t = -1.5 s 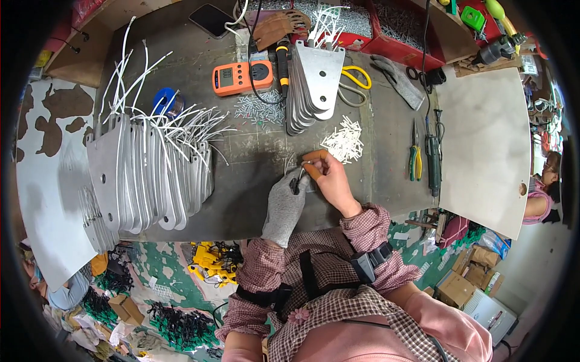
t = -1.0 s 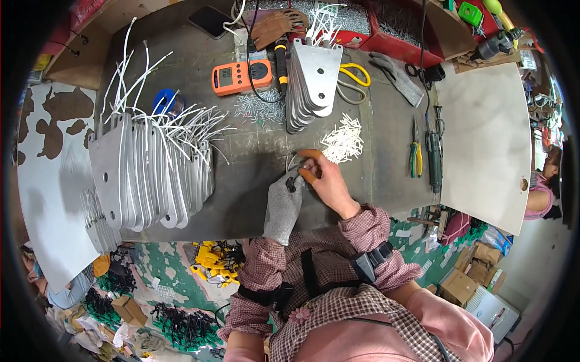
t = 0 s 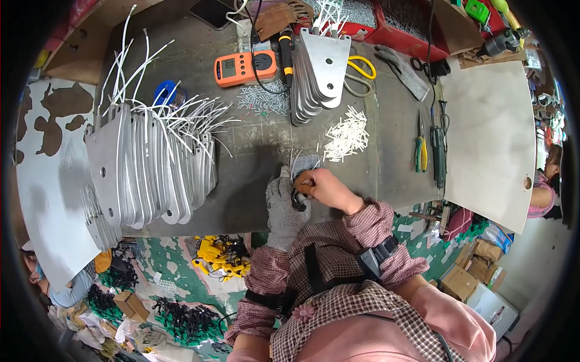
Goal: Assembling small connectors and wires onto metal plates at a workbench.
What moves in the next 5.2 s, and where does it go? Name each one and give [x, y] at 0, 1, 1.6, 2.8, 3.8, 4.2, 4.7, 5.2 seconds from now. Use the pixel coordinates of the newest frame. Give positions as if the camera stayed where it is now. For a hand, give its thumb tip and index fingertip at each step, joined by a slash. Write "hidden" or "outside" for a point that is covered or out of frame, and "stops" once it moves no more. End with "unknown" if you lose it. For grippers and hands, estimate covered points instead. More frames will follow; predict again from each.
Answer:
small white sleeve: hidden hidden [299, 149] [295, 161] hidden hidden [294, 173] [291, 181]
left hand: [304, 196]/[284, 168] [300, 151]/[298, 151] [298, 159]/[297, 159] [297, 173]/[289, 160] [301, 167]/[297, 163] [300, 172]/[289, 156] [293, 184]/[269, 163] [291, 186]/[266, 166]
right hand: [302, 187]/[299, 183] [319, 152]/[318, 142] [304, 149]/[305, 134] [299, 156]/[298, 139] [301, 159]/[302, 136] [301, 164]/[298, 143] [299, 169]/[293, 164] [296, 179]/[292, 173]

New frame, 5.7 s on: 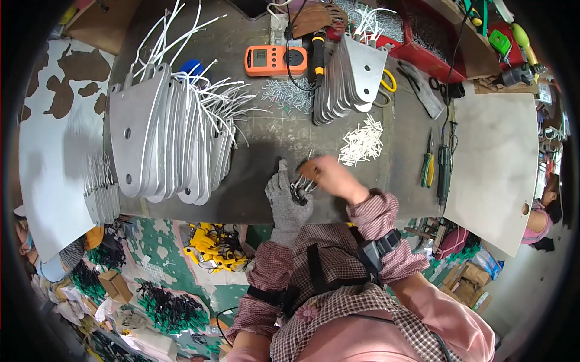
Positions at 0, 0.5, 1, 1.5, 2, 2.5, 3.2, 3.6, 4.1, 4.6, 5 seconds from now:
metal plate with white wires: [301, 196] [299, 204] [288, 208] [301, 205] hidden hidden hidden hidden hidden hidden hidden
metal plate with white wires: [130, 129] [130, 129] [275, 207] [259, 192] [276, 200] hidden hidden hidden hidden hidden hidden
left hand: [306, 190]/[282, 161] [302, 210]/[293, 174] [281, 194]/[254, 163] [298, 210]/[295, 185] [284, 206]/[272, 185] [311, 167]/[306, 160] [303, 171]/[301, 167] [302, 170]/[300, 169] [304, 172]/[299, 170] [304, 175]/[299, 171] [300, 175]/[298, 169]
right hand: [309, 171]/[304, 167] [314, 199]/[309, 192] [312, 190]/[315, 185] [316, 192]/[311, 189] [279, 162]/[282, 156] [337, 135]/[347, 130] [316, 160]/[314, 156] [311, 159]/[315, 148] [309, 163]/[311, 146] [307, 166]/[307, 151] [308, 165]/[306, 149]

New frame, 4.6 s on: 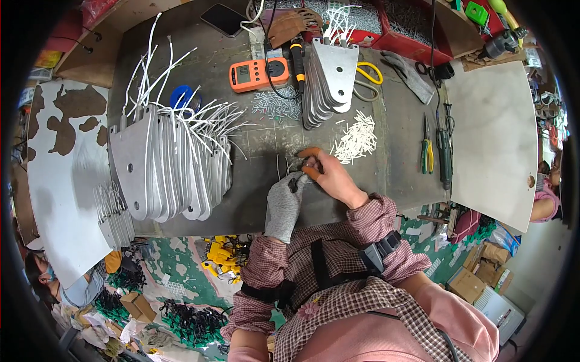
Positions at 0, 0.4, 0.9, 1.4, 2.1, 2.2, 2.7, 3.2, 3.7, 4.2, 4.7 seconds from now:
left hand: [304, 179]/[300, 175] [300, 179]/[298, 173] [304, 178]/[301, 175] [299, 176]/[295, 167] [304, 175]/[297, 170] [295, 173]/[292, 167] [299, 166]/[299, 164] [299, 173]/[298, 173] [300, 174]/[296, 169] [298, 179]/[286, 157] [299, 177]/[281, 154]
right hand: [306, 170]/[303, 155] [306, 169]/[302, 154] [307, 170]/[300, 156] [300, 188]/[295, 186] [301, 185]/[300, 182] [310, 182]/[309, 176] [322, 175]/[322, 167] [304, 159]/[305, 149] [303, 163]/[302, 151] [301, 165]/[301, 154] [301, 168]/[299, 157]

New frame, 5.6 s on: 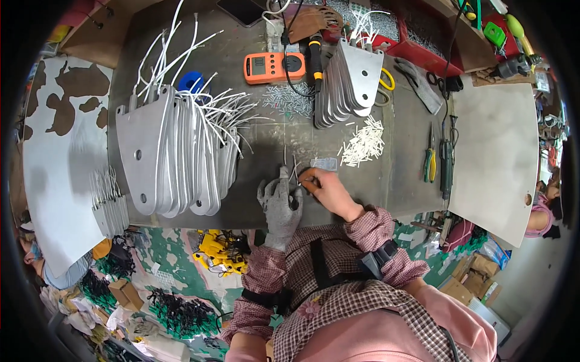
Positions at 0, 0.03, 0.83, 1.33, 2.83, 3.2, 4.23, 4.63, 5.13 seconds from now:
metal plate with white wires: hidden hidden [290, 207] [290, 207] [296, 200] [292, 200] [288, 225] hidden hidden
metal plate with white wires: [140, 150] [140, 150] [140, 150] [140, 150] [140, 150] [140, 150] [198, 214] [288, 207] hidden
left hand: [299, 191]/[284, 167] [299, 191]/[284, 167] [288, 163]/[280, 150] [290, 160]/[290, 156] [288, 187]/[264, 166] [294, 190]/[264, 165] [234, 198]/[163, 161] [293, 215]/[294, 194] [307, 166]/[305, 157]
right hand: [305, 185]/[302, 180] [305, 185]/[301, 180] [354, 126]/[356, 121] [298, 149]/[297, 143] [292, 180]/[289, 174] [287, 183]/[283, 178] [304, 189]/[283, 182] [280, 159]/[281, 159] [343, 145]/[350, 141]

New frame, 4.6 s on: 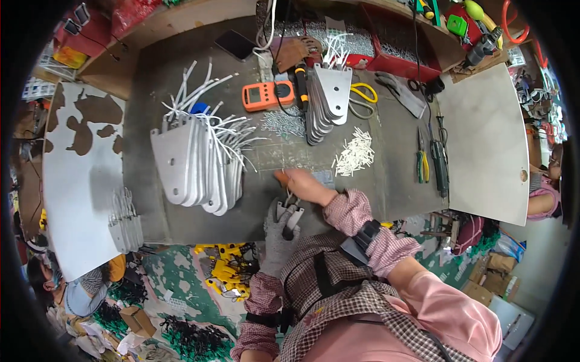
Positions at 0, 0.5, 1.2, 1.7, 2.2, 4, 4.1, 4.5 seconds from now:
small white sleeve: hidden hidden [308, 171] [306, 174] [300, 197] hidden hidden hidden
left hand: [296, 228]/[294, 207] [303, 181]/[301, 174] [307, 183]/[305, 181] [306, 185]/[302, 180] [301, 205]/[288, 184] [291, 175]/[289, 171] [290, 175]/[288, 171] [291, 198]/[268, 179]
right hand: [280, 177]/[281, 178] [336, 160]/[342, 155] [313, 170]/[314, 160] [310, 171]/[310, 155] [304, 199]/[303, 193] [291, 163]/[290, 147] [291, 163]/[289, 147] [289, 188]/[285, 177]

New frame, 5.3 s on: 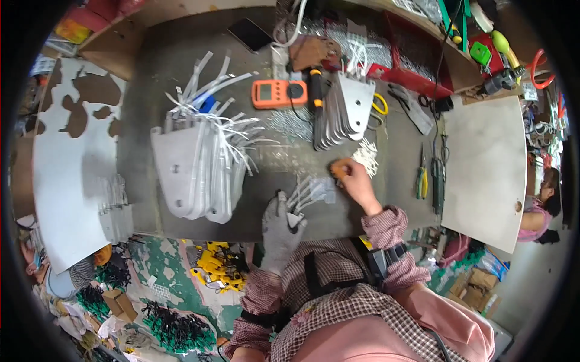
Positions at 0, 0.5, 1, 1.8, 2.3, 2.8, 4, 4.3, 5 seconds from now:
metal plate with white wires: [176, 167] [190, 163] [294, 224] hidden hidden hidden [301, 219] [296, 221] [296, 221]
small white sleeve: hidden hidden hidden [335, 179] [316, 173] [312, 178] hidden hidden hidden
small white sleeve: hidden hidden hidden hidden hidden hidden hidden [337, 174] [300, 171]
left hand: [305, 221]/[282, 194] [219, 156]/[151, 120] [301, 228]/[296, 209] [313, 183]/[313, 184] [310, 185]/[308, 184] [313, 188]/[305, 181] [302, 212]/[289, 186] [298, 180]/[295, 169] [299, 180]/[296, 177]
right hand: [333, 169]/[334, 167] [307, 191]/[302, 185] [287, 169]/[288, 173] [339, 178]/[335, 168] [320, 171]/[321, 161] [315, 176]/[315, 163] [305, 208]/[302, 203] [342, 173]/[344, 168] [304, 168]/[307, 157]

